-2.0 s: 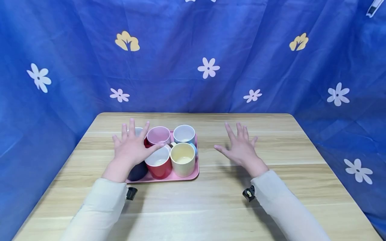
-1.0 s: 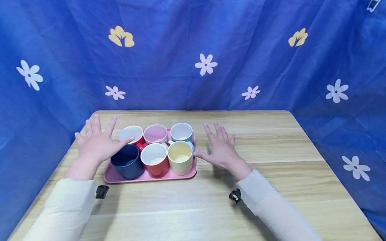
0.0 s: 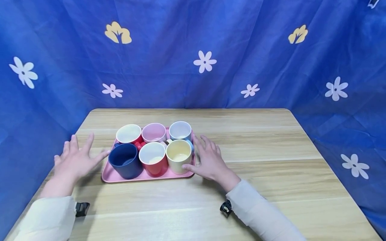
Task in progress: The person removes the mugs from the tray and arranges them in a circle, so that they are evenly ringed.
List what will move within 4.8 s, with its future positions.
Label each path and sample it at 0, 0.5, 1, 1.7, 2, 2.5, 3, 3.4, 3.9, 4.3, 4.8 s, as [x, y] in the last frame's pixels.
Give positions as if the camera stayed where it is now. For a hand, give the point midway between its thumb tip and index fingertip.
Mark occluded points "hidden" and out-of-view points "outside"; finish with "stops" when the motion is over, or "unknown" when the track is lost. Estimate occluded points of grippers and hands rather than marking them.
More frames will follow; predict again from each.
cream yellow mug: [179, 156] [179, 156] [179, 156] [179, 156] [179, 156] [179, 157] [183, 155] [191, 152] [205, 153] [216, 153] [228, 145]
left hand: [88, 141] [91, 148] [94, 156] [98, 160] stops
right hand: [177, 150] [175, 153] [173, 153] [169, 153] [168, 153] [169, 153] [173, 151] [181, 147] [196, 148] [207, 148] [220, 140]

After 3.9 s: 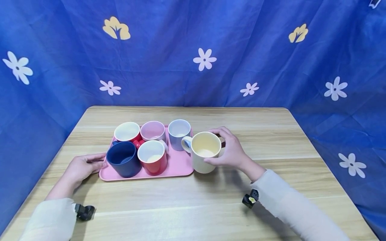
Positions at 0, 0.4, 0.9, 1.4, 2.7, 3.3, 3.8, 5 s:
cream yellow mug: [205, 152] [216, 152] [228, 144] [234, 135] [237, 121] stops
right hand: [196, 147] [206, 147] [219, 139] [226, 129] [228, 117] [227, 116] [225, 116] [228, 120]

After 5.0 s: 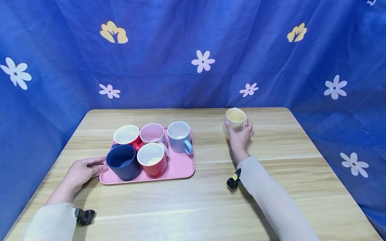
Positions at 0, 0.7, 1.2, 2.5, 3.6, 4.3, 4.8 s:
red mug with white inside: [152, 160] [152, 160] [152, 160] [152, 160] [152, 160] [153, 159] [156, 148]
right hand: [228, 121] [211, 127] [190, 132] [147, 152] [140, 158] [141, 154] [145, 143]

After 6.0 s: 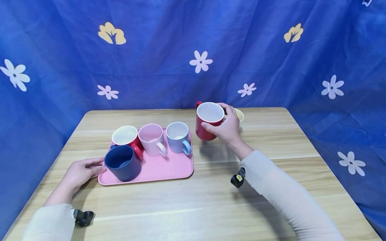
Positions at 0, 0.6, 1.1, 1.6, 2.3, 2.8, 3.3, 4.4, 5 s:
red mug with white inside: [209, 120] [238, 114] [254, 113] [260, 118] [255, 127] [253, 128] stops
right hand: [200, 113] [231, 107] [248, 106] [254, 111] [248, 121] [246, 123] [244, 124] [247, 125] [245, 127]

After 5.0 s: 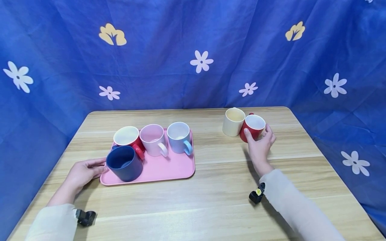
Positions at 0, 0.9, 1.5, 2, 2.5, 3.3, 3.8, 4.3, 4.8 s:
right hand: [247, 127] [203, 133] [167, 143] [147, 150] [135, 158] [120, 160] [114, 160] stops

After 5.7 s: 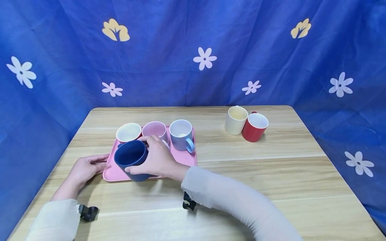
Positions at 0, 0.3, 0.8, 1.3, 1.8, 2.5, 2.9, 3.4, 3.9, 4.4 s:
navy blue mug: [133, 160] [142, 155] [162, 142] [188, 130] [209, 122] [216, 128] [216, 130] [217, 129] stops
right hand: [120, 156] [131, 149] [152, 136] [179, 122] [201, 114] [208, 121] [207, 124] [207, 124] [209, 123] [210, 122]

